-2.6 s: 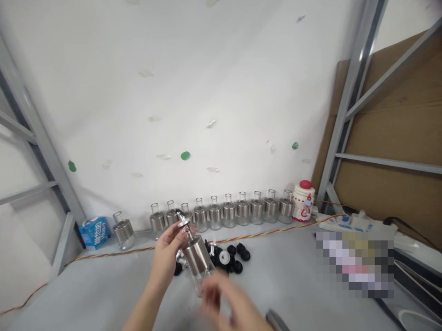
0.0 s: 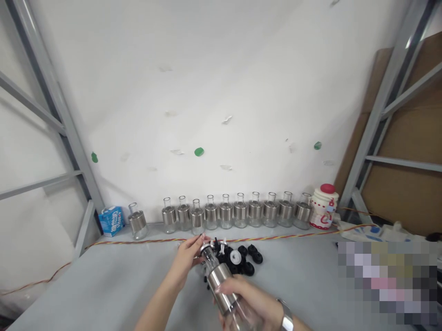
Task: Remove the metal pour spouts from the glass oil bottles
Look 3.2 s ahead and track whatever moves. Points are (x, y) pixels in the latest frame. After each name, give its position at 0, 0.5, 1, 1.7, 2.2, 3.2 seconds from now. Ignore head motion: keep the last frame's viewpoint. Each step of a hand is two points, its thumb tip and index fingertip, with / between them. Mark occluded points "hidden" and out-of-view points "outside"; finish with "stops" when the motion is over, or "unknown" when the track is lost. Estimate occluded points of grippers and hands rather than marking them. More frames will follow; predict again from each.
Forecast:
glass oil bottle with steel sleeve: (224, 288) (222, 292) (227, 281) (218, 276) (216, 259) (216, 247)
metal pour spout: (205, 246) (202, 251) (195, 241) (200, 244) (193, 242) (221, 289)
left hand: (206, 236)/(210, 238) (208, 237)/(211, 246) (196, 232)/(199, 232) (199, 234)/(200, 234) (191, 232)/(191, 233) (229, 266)/(233, 277)
right hand: (221, 286)/(217, 294) (216, 305)/(218, 289) (222, 282)/(221, 276) (212, 299)/(212, 260) (218, 273)/(221, 242) (221, 305)/(215, 310)

